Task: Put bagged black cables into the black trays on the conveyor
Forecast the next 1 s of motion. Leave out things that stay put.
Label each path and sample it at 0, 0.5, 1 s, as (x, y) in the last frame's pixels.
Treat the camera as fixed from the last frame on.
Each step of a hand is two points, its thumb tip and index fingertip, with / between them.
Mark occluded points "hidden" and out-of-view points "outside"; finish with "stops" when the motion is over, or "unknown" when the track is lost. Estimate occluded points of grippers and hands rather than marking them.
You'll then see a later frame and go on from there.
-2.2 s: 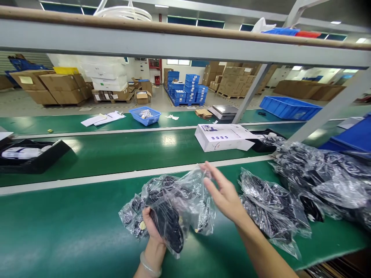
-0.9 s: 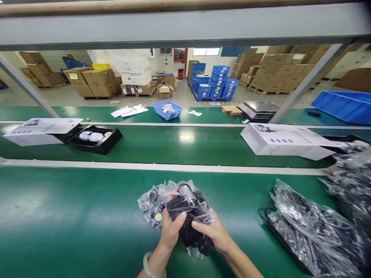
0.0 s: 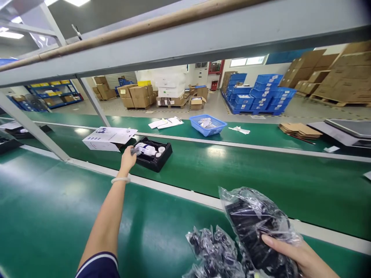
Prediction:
large bagged black cable: (260, 232) (166, 151) (159, 154)
left hand: (135, 154)/(134, 148) (134, 175)/(131, 171) (137, 174)/(137, 172)
right hand: (262, 230)/(252, 211) (170, 159)/(173, 149) (159, 162)/(163, 152)

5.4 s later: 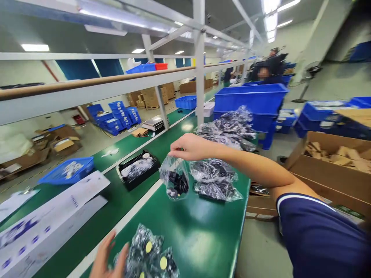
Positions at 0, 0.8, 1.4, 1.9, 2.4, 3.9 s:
large bagged black cable: (175, 178) (143, 259) (146, 258) outside (144, 275) (151, 269)
right hand: (171, 154)/(183, 156) (142, 242)/(138, 251) (151, 261)/(143, 242) (167, 263)/(140, 265) (155, 258)/(146, 243) (163, 237)/(160, 219)

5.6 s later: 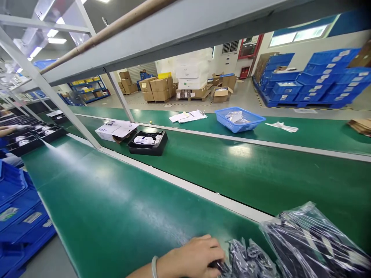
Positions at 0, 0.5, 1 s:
small bagged black part: (220, 266) (138, 142) hidden
left hand: (224, 277)/(228, 264) (139, 148)/(142, 142) (141, 168)/(139, 164)

